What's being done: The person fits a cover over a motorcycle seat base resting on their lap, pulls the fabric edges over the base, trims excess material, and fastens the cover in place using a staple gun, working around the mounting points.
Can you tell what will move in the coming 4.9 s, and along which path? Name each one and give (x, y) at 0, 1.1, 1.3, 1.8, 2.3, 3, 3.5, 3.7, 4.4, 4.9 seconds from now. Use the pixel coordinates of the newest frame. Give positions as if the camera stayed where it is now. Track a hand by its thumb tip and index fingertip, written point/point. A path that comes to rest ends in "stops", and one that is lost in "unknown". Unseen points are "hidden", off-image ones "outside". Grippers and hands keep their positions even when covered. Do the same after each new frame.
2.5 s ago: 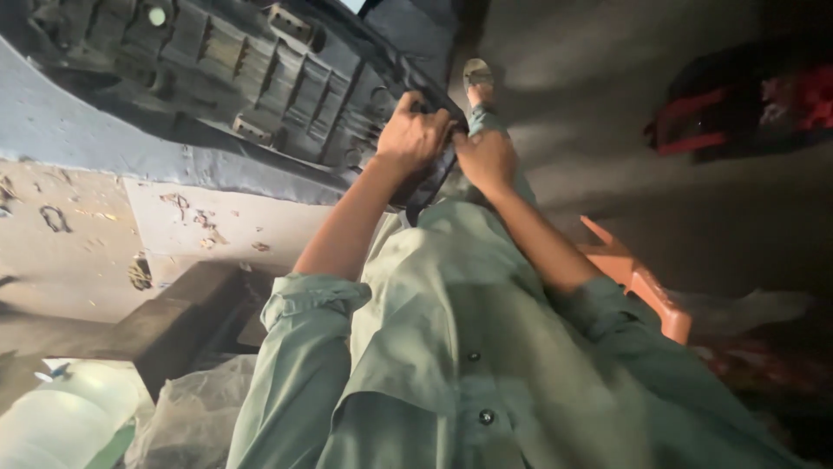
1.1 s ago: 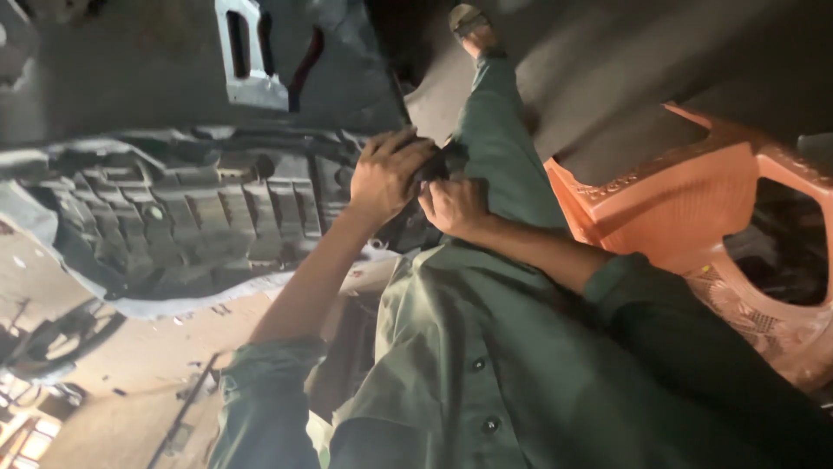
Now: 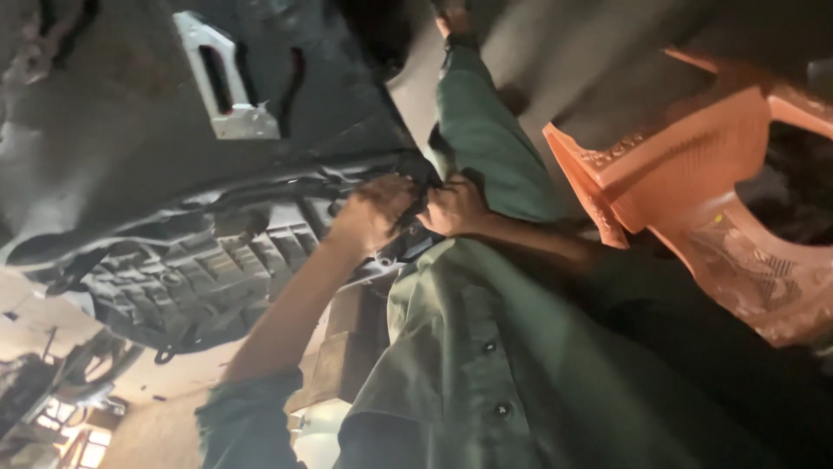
motorcycle seat with black cover: (215, 254) (246, 241) (285, 212) (329, 170) (340, 154) (351, 136) (323, 110) (322, 106) (295, 86) (301, 84)
left hand: (402, 219)/(412, 192) (464, 192)/(466, 171) (454, 192)/(445, 180) (418, 152)/(344, 152) (432, 122)/(377, 127) (414, 90)/(400, 86) (401, 66)/(402, 73) (398, 65)/(393, 69) (392, 82)/(380, 72) (392, 60)/(388, 55)
right hand: (416, 209)/(434, 204) (435, 163)/(441, 125) (449, 165)/(438, 119) (429, 80)/(442, 60) (435, 57)/(450, 56) (411, 50)/(438, 22) (391, 51)/(413, 20) (380, 58)/(403, 35) (363, 34)/(377, 36) (362, 31)/(378, 29)

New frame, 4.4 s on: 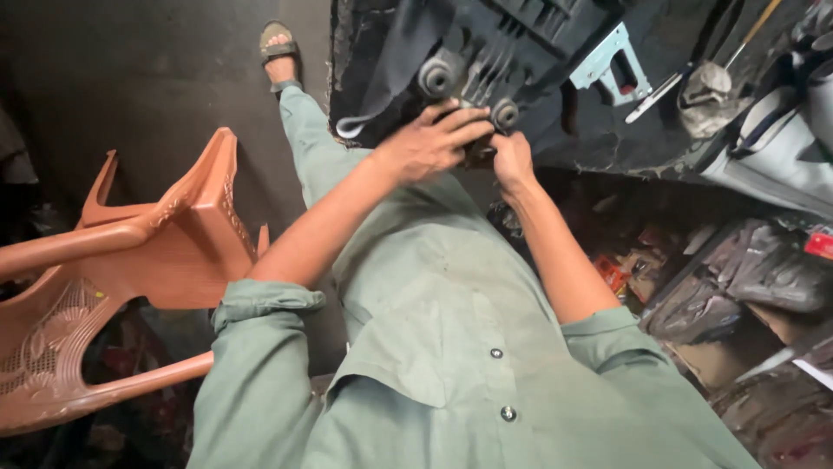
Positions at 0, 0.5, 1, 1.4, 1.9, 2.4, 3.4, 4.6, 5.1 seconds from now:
motorcycle seat with black cover: (501, 39) (492, 34) (506, 40) (498, 34) (491, 42) (486, 41) (512, 8) (501, 9) (488, 23)
silver staple gun: (609, 73) (609, 73) (609, 73) (609, 73) (609, 73) (609, 73) (489, 181) (526, 179) (530, 176)
left hand: (457, 155)/(466, 145) (458, 149)/(461, 143) (448, 126)/(487, 99) (454, 143)/(480, 93) (456, 168)/(483, 111) (462, 147)/(497, 109) (464, 130)/(464, 130) (458, 144)/(457, 146) (452, 144)/(459, 138)
right hand: (484, 134)/(472, 137) (483, 130)/(472, 136) (485, 130)/(472, 129) (470, 132)/(466, 137) (469, 125)/(462, 128) (502, 139)/(503, 135) (481, 205)/(490, 188) (511, 198)/(525, 177) (524, 196)/(535, 168)

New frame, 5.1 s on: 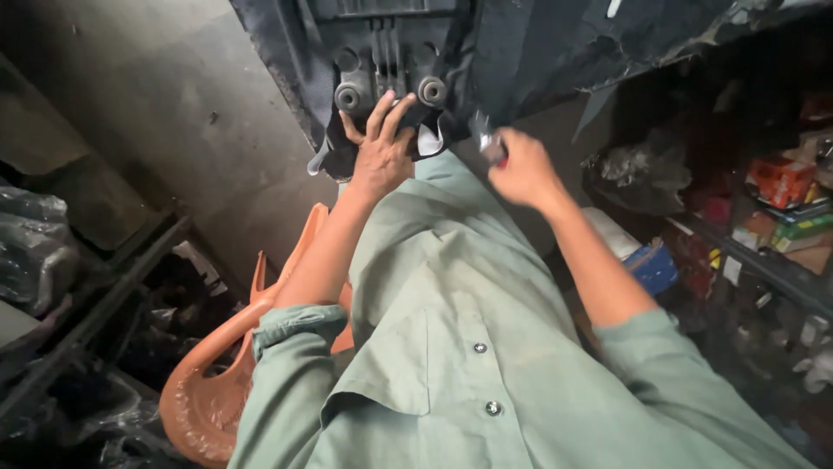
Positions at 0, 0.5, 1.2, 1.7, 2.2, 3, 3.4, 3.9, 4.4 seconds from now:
motorcycle seat with black cover: (387, 39) (389, 27) (418, 26) (385, 14) (386, 20) (413, 10) (406, 22) (414, 34) (418, 30)
silver staple gun: (491, 143) (436, 168) (450, 162) (489, 194) (474, 157) (450, 150) (466, 174) (449, 168) (465, 185)
left hand: (408, 145)/(411, 138) (409, 144)/(415, 138) (403, 141)/(421, 127) (453, 140)/(432, 132) (423, 156)/(416, 152) (425, 131)/(424, 117) (426, 132)/(420, 117) (424, 132)/(420, 125) (419, 139)/(424, 128)
right hand: (497, 164)/(497, 135) (435, 190)/(442, 179) (429, 171)/(433, 180) (484, 219)/(492, 198) (490, 180)/(483, 158) (466, 161)/(467, 148) (472, 191)/(469, 175) (456, 179)/(458, 172) (469, 206)/(474, 176)

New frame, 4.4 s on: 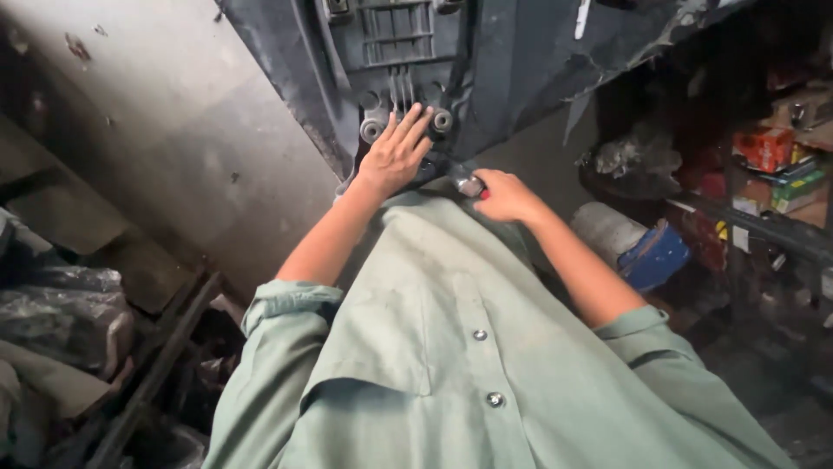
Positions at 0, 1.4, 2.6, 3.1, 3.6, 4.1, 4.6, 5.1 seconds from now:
motorcycle seat with black cover: (401, 50) (395, 50) (417, 61) (407, 67) (406, 65) (405, 64) (401, 56) (396, 54)
silver staple gun: (470, 185) (565, 81) stops
white and blue utility knife: (582, 18) (522, 128) (507, 112) (503, 109) (488, 110) (476, 127) (466, 151) (475, 158)
left hand: (419, 149)/(422, 138) (451, 137)/(439, 145) (451, 131)/(440, 133) (449, 129)/(436, 130) (441, 127)/(430, 128) (438, 125)/(427, 126) (436, 124)/(426, 124) (435, 156)/(448, 127)
right hand: (477, 204)/(476, 174) (512, 143)/(514, 164) (477, 130)/(477, 106) (474, 123)/(479, 99) (462, 136)/(464, 102) (448, 155)/(455, 126) (436, 174)/(446, 144) (443, 171)/(452, 148)

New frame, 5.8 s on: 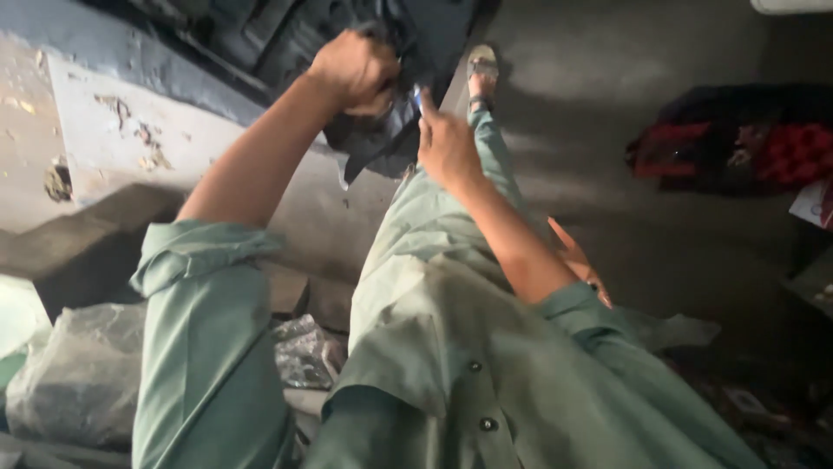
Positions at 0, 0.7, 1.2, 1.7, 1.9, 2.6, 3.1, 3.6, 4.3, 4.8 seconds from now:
motorcycle seat with black cover: (267, 33) outside outside outside outside outside outside (276, 78) (276, 78) (245, 132)
white and blue utility knife: (420, 100) (413, 122) (412, 108) (400, 44) (414, 59) (421, 72) (419, 60) (498, 97) outside (457, 63)
black fabric scrap: hidden hidden hidden hidden hidden (369, 74) (351, 142) (64, 134) hidden hidden
left hand: (384, 95)/(384, 80) (383, 98)/(376, 82) (383, 91)/(372, 79) (409, 115)/(398, 115) (404, 119)/(396, 113) (380, 107)/(366, 109) (372, 103)/(359, 100) (181, 162)/(172, 165) (319, 201)/(325, 194) (315, 183)/(314, 166)
right hand: (421, 121)/(422, 89) (419, 155)/(425, 123) (414, 122)/(420, 87) (417, 59)/(399, 30) (425, 71)/(410, 36) (428, 82)/(421, 49) (428, 82)/(417, 43) (496, 110)/(488, 105) outside (447, 81)/(447, 72)

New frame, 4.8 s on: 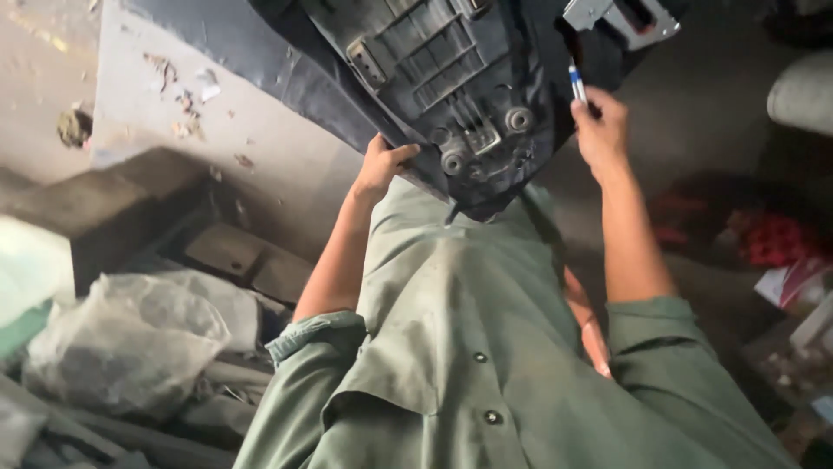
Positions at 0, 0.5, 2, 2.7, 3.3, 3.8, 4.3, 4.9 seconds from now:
motorcycle seat with black cover: (429, 65) (447, 43) (467, 22) outside outside (194, 55) outside outside
white and blue utility knife: (577, 86) hidden outside stops
left hand: (414, 147)/(413, 132) (414, 130)/(412, 110) (549, 90)/(521, 72) (543, 117)/(509, 107) (515, 110)/(512, 101) (481, 99)/(496, 86) (521, 99)/(527, 94) (648, 12)/outside
right hand: (578, 97)/(578, 89) (535, 149)/(551, 139) (608, 25)/(612, 1) (519, 55)/(537, 78) (502, 68)/(511, 79) (443, 30)/(460, 41) (577, 14)/(554, 45) (565, 35)/(622, 22)

